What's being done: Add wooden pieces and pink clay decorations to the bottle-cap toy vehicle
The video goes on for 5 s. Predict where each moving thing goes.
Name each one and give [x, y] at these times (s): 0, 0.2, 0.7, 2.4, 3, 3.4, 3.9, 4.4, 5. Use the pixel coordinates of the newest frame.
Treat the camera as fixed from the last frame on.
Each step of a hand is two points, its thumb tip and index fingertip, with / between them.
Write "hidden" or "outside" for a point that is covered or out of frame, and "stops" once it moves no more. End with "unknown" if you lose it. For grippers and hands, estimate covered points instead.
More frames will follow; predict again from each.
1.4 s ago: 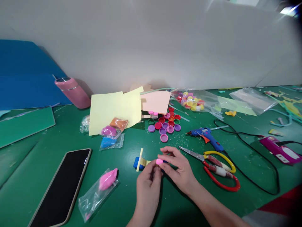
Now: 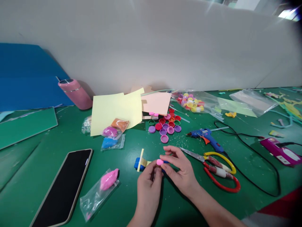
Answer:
clear plastic bag of bright pink clay: [102, 190] [102, 190] [102, 190] [102, 190] [102, 190] [107, 184] [107, 186] [114, 182] [148, 209]
left hand: [161, 168]/[163, 163] [161, 168]/[163, 162] [161, 168]/[163, 161] [166, 225]/outside [129, 222]/[133, 220] [114, 198]/[112, 185] [104, 196]/[98, 182] [109, 190]/[111, 175] [139, 222]/[144, 197]

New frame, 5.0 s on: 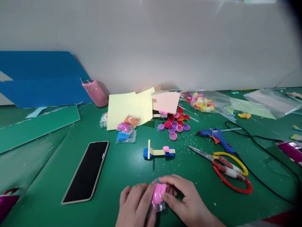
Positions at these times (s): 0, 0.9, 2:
left hand: [151, 205]/[156, 184] [155, 198]/[163, 187] [149, 193]/[155, 182]
right hand: [162, 198]/[157, 185] [167, 194]/[165, 199] [168, 201]/[165, 207]

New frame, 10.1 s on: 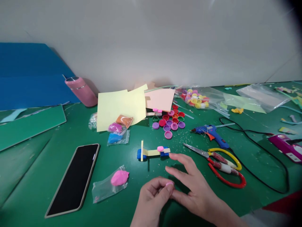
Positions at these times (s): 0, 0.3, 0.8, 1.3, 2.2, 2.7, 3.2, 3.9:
small piece of pink clay: [169, 183] [168, 182] [172, 182] [170, 182] [168, 178] [166, 169] [169, 172] [173, 180]
left hand: [173, 183]/[173, 188] [172, 181]/[173, 188] [168, 177]/[173, 183] [174, 179]/[172, 188] [172, 176]/[171, 183] [170, 172]/[169, 172] [169, 173]/[171, 178] [177, 179]/[178, 182]
right hand: [170, 190]/[165, 172] [169, 188]/[165, 177] [171, 184]/[168, 182] [172, 186]/[166, 176] [170, 185]/[164, 172] [180, 172]/[176, 160] [171, 177]/[167, 171] [173, 183]/[168, 175]

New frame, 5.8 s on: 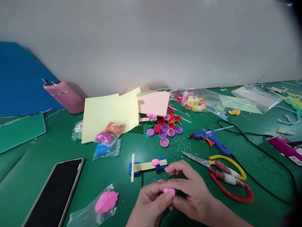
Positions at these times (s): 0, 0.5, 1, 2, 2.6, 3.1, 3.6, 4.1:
left hand: [173, 195]/[176, 192] [169, 190]/[171, 193] [169, 190]/[173, 195] [167, 188]/[172, 194] [168, 191]/[172, 195] [169, 193]/[174, 186] [168, 189]/[172, 200] [168, 189]/[171, 196]
right hand: [170, 195]/[162, 188] [166, 202]/[159, 185] [168, 199]/[162, 189] [167, 198]/[163, 191] [171, 199]/[164, 189] [172, 193]/[165, 189] [170, 201]/[163, 188] [170, 196]/[162, 186]

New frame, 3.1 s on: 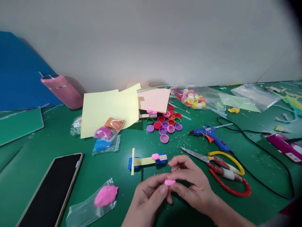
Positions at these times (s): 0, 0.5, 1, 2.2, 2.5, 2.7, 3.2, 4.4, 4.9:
left hand: [170, 185]/[174, 179] [169, 181]/[173, 192] [168, 181]/[171, 188] [168, 181]/[171, 189] [168, 180]/[171, 187] [168, 179]/[171, 179] [166, 178]/[168, 189] [171, 183]/[171, 183] [166, 182]/[173, 179]
right hand: [172, 186]/[165, 181] [170, 193]/[163, 181] [170, 189]/[162, 178] [170, 189]/[162, 182] [170, 187]/[163, 181] [172, 183]/[165, 176] [169, 191]/[164, 176] [171, 190]/[163, 176] [175, 190]/[170, 184]

